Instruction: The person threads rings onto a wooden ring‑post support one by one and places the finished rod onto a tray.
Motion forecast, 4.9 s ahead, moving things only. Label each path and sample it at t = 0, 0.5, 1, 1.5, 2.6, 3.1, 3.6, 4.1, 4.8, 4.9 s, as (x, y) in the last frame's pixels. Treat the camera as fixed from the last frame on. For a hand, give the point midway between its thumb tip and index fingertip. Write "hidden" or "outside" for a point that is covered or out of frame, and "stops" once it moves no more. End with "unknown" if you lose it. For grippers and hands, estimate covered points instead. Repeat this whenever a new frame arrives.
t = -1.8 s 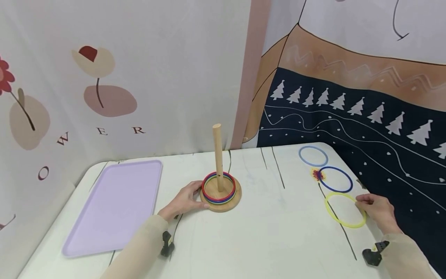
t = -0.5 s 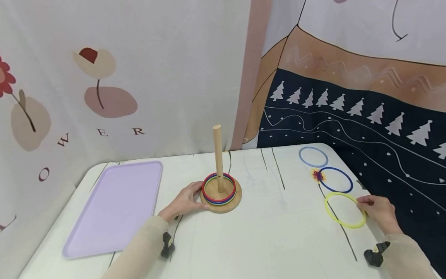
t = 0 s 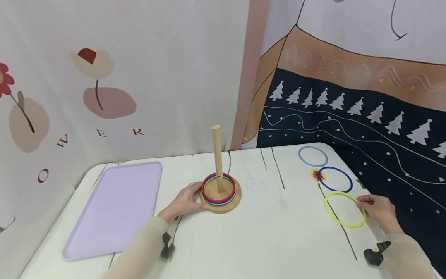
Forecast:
yellow ring: (345, 209) (336, 202) (312, 182) (284, 159) (230, 138) (218, 146) (222, 168) (221, 182) (219, 187) (219, 188)
right hand: (355, 203) (344, 195) (316, 172) (285, 148) (234, 126) (223, 134) (226, 155) (224, 169) (222, 174) (222, 174)

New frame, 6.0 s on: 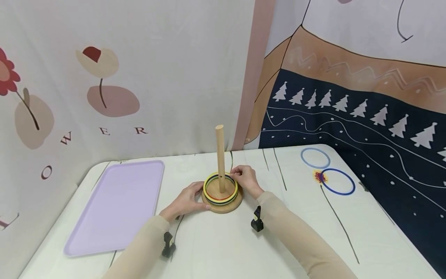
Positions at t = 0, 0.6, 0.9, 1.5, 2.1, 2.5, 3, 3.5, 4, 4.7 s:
dark blue ring: (338, 181) (338, 181) (338, 181) (338, 181) (338, 181) (338, 181) (337, 181) (338, 181) (333, 180) (304, 151)
right hand: (225, 175) (239, 168) (262, 163) (315, 162) (348, 174) (351, 181) (351, 182) (353, 183) (345, 181) (310, 148)

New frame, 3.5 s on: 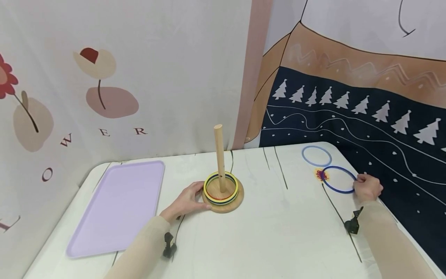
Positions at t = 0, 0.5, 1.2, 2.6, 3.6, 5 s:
dark blue ring: (339, 180) (334, 179) (304, 149) (222, 139) (219, 179) (221, 185)
right hand: (355, 181) (347, 179) (311, 146) (228, 128) (223, 166) (224, 172)

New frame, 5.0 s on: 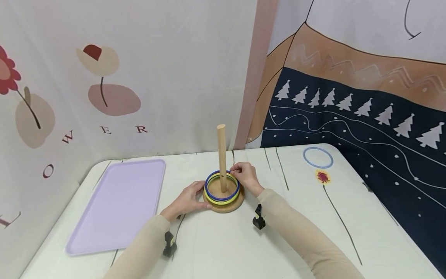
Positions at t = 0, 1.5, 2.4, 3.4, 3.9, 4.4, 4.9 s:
light blue ring: (318, 157) (318, 157) (318, 157) (316, 160) (316, 161) (317, 163) (309, 157)
right hand: (225, 172) (325, 160) (328, 161) (327, 163) (327, 163) (330, 163) (318, 157)

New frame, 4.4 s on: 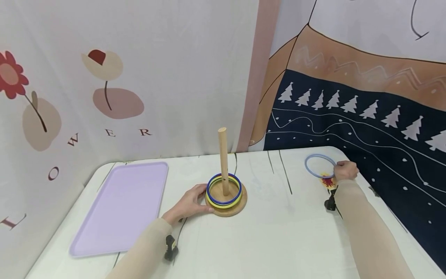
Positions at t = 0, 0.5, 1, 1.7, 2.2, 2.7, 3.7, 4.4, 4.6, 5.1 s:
light blue ring: (321, 166) (312, 160) (294, 143) (265, 127) (237, 132) (226, 150) (223, 185) stops
right hand: (335, 166) (323, 160) (298, 141) (268, 121) (242, 123) (231, 138) (226, 172) stops

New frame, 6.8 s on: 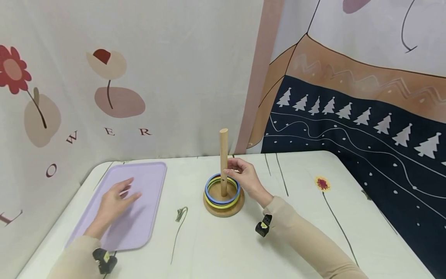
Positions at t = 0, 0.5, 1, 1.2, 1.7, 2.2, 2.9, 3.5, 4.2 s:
yellow ring: (222, 191) (222, 191) (222, 191) (224, 191) (225, 191) (229, 190) (231, 189) (234, 187) (237, 186)
dark blue ring: (222, 190) (222, 190) (222, 190) (224, 189) (225, 188) (229, 187) (231, 187) (234, 185) (237, 184)
light blue ring: (222, 188) (222, 188) (222, 188) (223, 187) (225, 187) (229, 186) (231, 185) (234, 183) (237, 182)
wooden ring post with round base: (224, 184) (224, 184) (224, 184) (225, 183) (228, 182) (231, 181) (233, 181) (236, 180) (240, 178)
lavender tray: (122, 206) (122, 206) (122, 206) (122, 206) (121, 206) (123, 207) (150, 201) (174, 199) (205, 197)
left hand: (129, 187) (84, 195) (77, 201) (80, 204) (78, 209) (79, 210) (108, 204) (133, 201) (167, 198)
right hand: (219, 166) (216, 168) (217, 167) (219, 166) (222, 164) (225, 163) (228, 163) (232, 160) (235, 159)

